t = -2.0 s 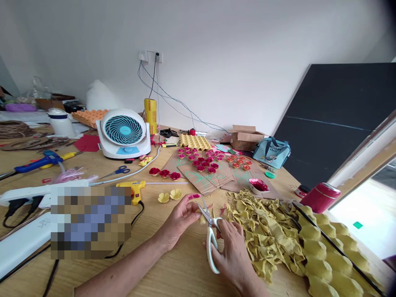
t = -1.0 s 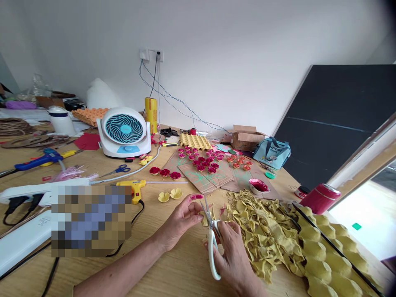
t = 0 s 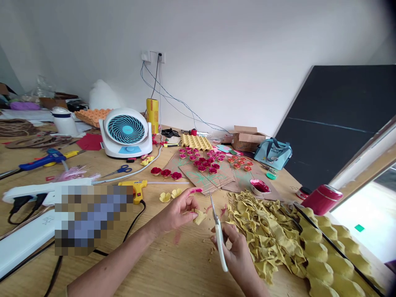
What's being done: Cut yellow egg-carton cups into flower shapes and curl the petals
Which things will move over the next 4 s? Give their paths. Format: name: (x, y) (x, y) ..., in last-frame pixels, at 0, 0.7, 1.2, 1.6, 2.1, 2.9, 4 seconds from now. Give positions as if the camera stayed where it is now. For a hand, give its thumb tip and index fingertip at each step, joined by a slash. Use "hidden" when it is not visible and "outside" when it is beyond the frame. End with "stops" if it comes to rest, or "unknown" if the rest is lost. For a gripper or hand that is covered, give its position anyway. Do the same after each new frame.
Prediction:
white-handled scissors: (218, 226) (225, 220) (232, 220) (230, 222) (215, 225) (213, 230) (214, 233)
yellow egg-carton flower cup: (199, 217) (203, 231) (211, 222) (209, 221) (201, 205) stops
left hand: (199, 215)/(202, 192) (210, 248)/(213, 205) (212, 233)/(214, 209) (214, 231)/(211, 210) (202, 211)/(199, 196) (204, 215)/(201, 197) (206, 218)/(203, 194)
right hand: (212, 235)/(217, 244) (212, 233)/(214, 226) (217, 231)/(219, 223) (214, 232)/(218, 226) (208, 244)/(211, 234) (208, 245)/(209, 238) (212, 246)/(210, 249)

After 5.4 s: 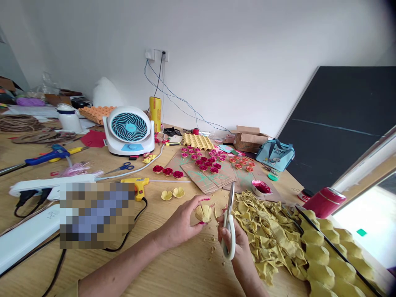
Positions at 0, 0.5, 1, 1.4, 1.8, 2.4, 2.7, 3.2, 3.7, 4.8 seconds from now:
white-handled scissors: (229, 219) (229, 216) (229, 217) (231, 217) (222, 222) (215, 226) (214, 226) (214, 227) stops
yellow egg-carton flower cup: (204, 214) (207, 217) (209, 219) (210, 226) (205, 214) (203, 210) (202, 211) (205, 216) (207, 218) (208, 219)
left hand: (204, 225)/(210, 199) (213, 228)/(211, 205) (211, 222)/(213, 208) (211, 228)/(213, 209) (204, 213)/(204, 198) (202, 208)/(199, 193) (201, 207)/(199, 193) (207, 214)/(205, 199) (209, 216)/(206, 200) (208, 217)/(206, 200)
right hand: (221, 227)/(217, 223) (217, 229)/(218, 217) (216, 231)/(217, 220) (217, 230)/(220, 218) (215, 233)/(218, 229) (214, 235)/(218, 240) (215, 235)/(218, 238) (213, 235)/(217, 238) (213, 237)/(214, 232) (213, 239)/(218, 240)

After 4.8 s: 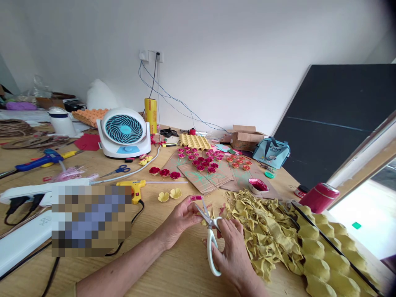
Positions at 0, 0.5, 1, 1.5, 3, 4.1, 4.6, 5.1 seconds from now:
white-handled scissors: (212, 229) (210, 231) (209, 232) (208, 232) (226, 216) (225, 219) (211, 226) (209, 227)
yellow egg-carton flower cup: (205, 219) (202, 219) (198, 217) (193, 217) (205, 228) (206, 215) (198, 203) (198, 204)
left hand: (204, 217)/(202, 200) (205, 217)/(203, 197) (199, 218)/(202, 191) (194, 220)/(201, 187) (207, 248)/(211, 204) (207, 222)/(205, 201) (198, 207)/(194, 191) (199, 210)/(197, 194)
right hand: (211, 239)/(215, 239) (210, 241)/(214, 242) (208, 243)/(214, 246) (207, 241)/(216, 250) (213, 227)/(215, 219) (211, 232)/(214, 226) (205, 241)/(205, 234) (206, 242)/(204, 240)

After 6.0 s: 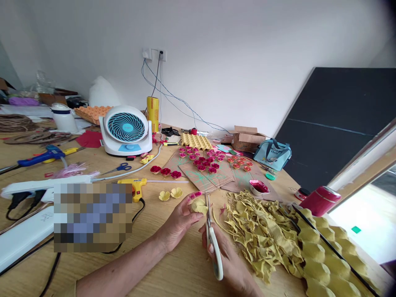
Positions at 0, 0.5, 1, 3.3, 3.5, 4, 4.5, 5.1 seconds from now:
white-handled scissors: (210, 229) (210, 229) (212, 229) (210, 232) (210, 232) (210, 231) (220, 223) (231, 217)
yellow egg-carton flower cup: (199, 206) (200, 208) (199, 208) (197, 205) (197, 205) (197, 205) (199, 205) (207, 219)
left hand: (203, 215)/(201, 195) (205, 217)/(203, 196) (205, 218)/(204, 196) (204, 216)/(202, 194) (203, 215)/(202, 193) (199, 212)/(201, 189) (201, 214)/(203, 193) (212, 228)/(212, 209)
right hand: (208, 245)/(205, 246) (209, 247)/(204, 246) (208, 242)/(208, 247) (209, 244)/(209, 251) (209, 245)/(209, 252) (208, 244)/(209, 254) (213, 236)/(209, 234) (215, 229)/(217, 217)

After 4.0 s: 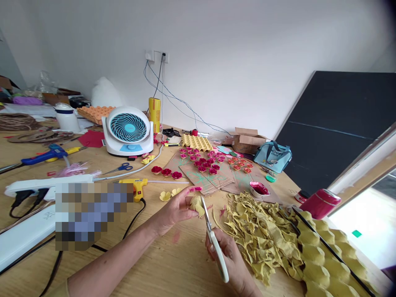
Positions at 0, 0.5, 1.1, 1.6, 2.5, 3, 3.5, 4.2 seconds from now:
white-handled scissors: (210, 232) (220, 224) (231, 218) (230, 216) (228, 218) (210, 228) stops
yellow egg-carton flower cup: (198, 205) (200, 206) (207, 220) (208, 225) (207, 227) (199, 213) (200, 210) (202, 216)
left hand: (200, 213)/(202, 190) (202, 215)/(204, 194) (213, 229)/(212, 210) (208, 225)/(212, 210) (209, 223)/(210, 209) (202, 210)/(200, 197) (200, 208)/(197, 195) (203, 213)/(202, 198)
right hand: (208, 245)/(209, 255) (214, 236)/(209, 235) (215, 230)/(217, 218) (216, 229)/(218, 218) (215, 229)/(217, 217) (209, 234)/(216, 246) (210, 235)/(215, 246) (209, 237)/(211, 240)

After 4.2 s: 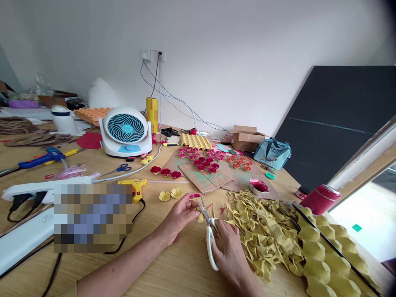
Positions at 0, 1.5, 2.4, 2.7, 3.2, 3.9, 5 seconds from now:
white-handled scissors: (210, 227) (211, 230) (211, 232) (210, 232) (219, 223) (220, 220) (226, 218)
yellow egg-carton flower cup: (202, 215) (205, 219) (202, 218) (200, 217) (201, 219) (198, 228) (202, 222)
left hand: (202, 212)/(201, 197) (205, 216)/(204, 199) (203, 217)/(204, 194) (199, 217)/(201, 191) (200, 220)/(205, 196) (203, 239)/(212, 209) (212, 234)/(213, 210)
right hand: (209, 235)/(211, 239) (209, 241)/(214, 244) (207, 245)/(213, 248) (207, 245)/(214, 251) (212, 231)/(213, 234) (211, 235)/(210, 223) (211, 231)/(217, 223)

